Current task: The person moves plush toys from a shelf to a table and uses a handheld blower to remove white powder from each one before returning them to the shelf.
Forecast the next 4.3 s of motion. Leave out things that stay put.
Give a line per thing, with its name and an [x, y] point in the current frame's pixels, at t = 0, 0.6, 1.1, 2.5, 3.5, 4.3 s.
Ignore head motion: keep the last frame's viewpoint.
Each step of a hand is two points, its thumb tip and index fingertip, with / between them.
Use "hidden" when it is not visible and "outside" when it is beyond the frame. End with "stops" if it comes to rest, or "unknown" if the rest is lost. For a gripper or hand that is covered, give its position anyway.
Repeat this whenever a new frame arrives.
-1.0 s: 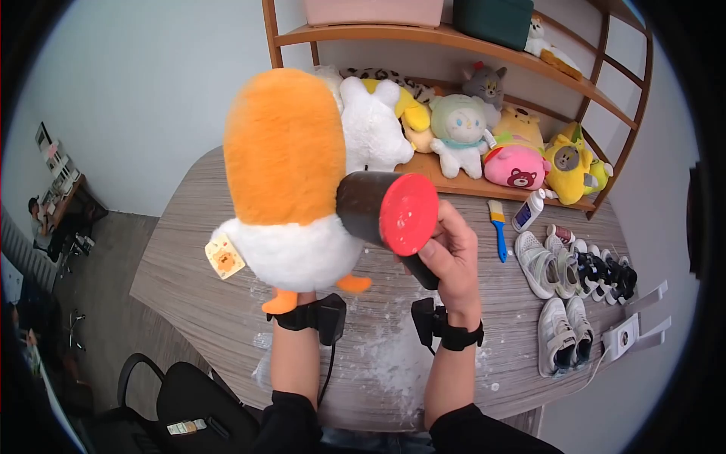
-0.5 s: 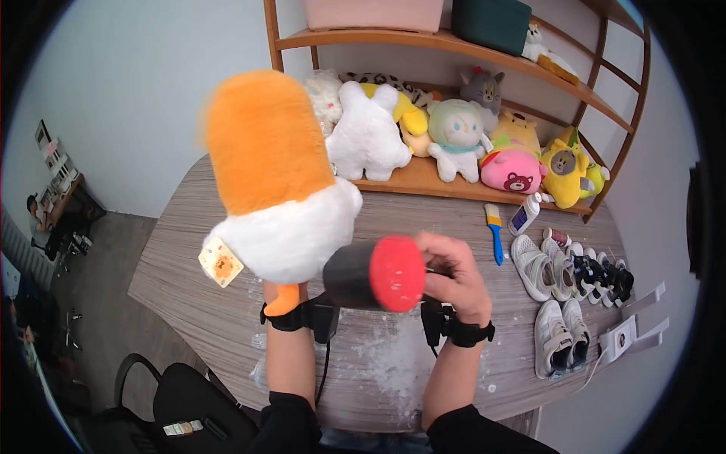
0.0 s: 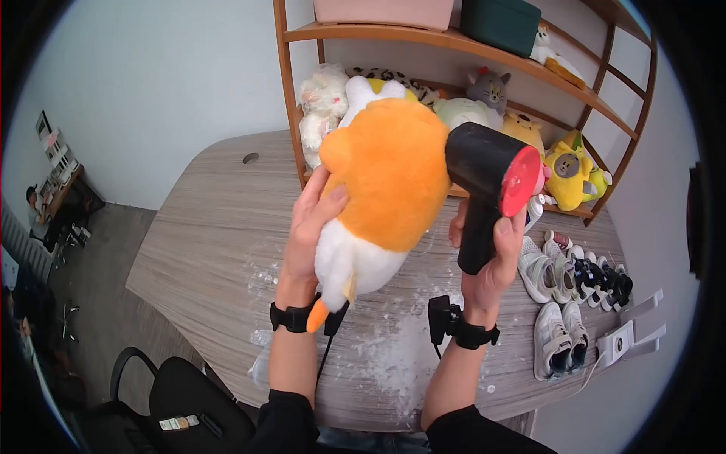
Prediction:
orange and white duck plush: [378, 195] [367, 194] [360, 194] [302, 177] [296, 172] [309, 176]
black and red handheld blower: [488, 182] [473, 188] [465, 187] [423, 205] [403, 212] [393, 207]
left hand: [341, 189]/[350, 154] [321, 192]/[338, 158] [317, 208]/[327, 196] [269, 217]/[290, 189] [261, 203]/[262, 171] [258, 180]/[281, 152]
right hand: [506, 221]/[494, 183] [496, 224]/[480, 178] [486, 230]/[475, 184] [453, 239]/[430, 201] [432, 244]/[421, 219] [421, 236]/[414, 216]

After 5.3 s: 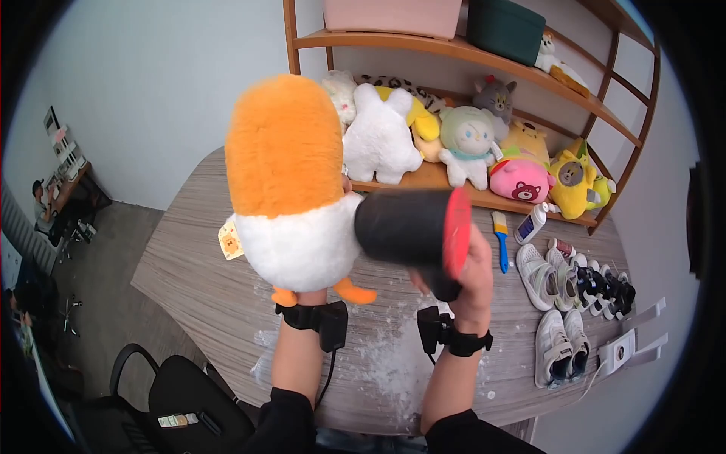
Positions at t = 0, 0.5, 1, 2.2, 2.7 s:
orange and white duck plush: [288, 187] [292, 190] [298, 192] [268, 163] [285, 160]
black and red handheld blower: [413, 234] [433, 222] [404, 260] [384, 221] [363, 230]
left hand: [283, 209]/[322, 176] [284, 195]/[346, 159] [300, 201]/[338, 165] [252, 181]/[231, 177] [276, 175]/[244, 173]
right hand: [442, 266]/[424, 235] [471, 255]/[446, 213] [451, 273]/[424, 231] [401, 253]/[414, 222] [377, 265]/[378, 235]

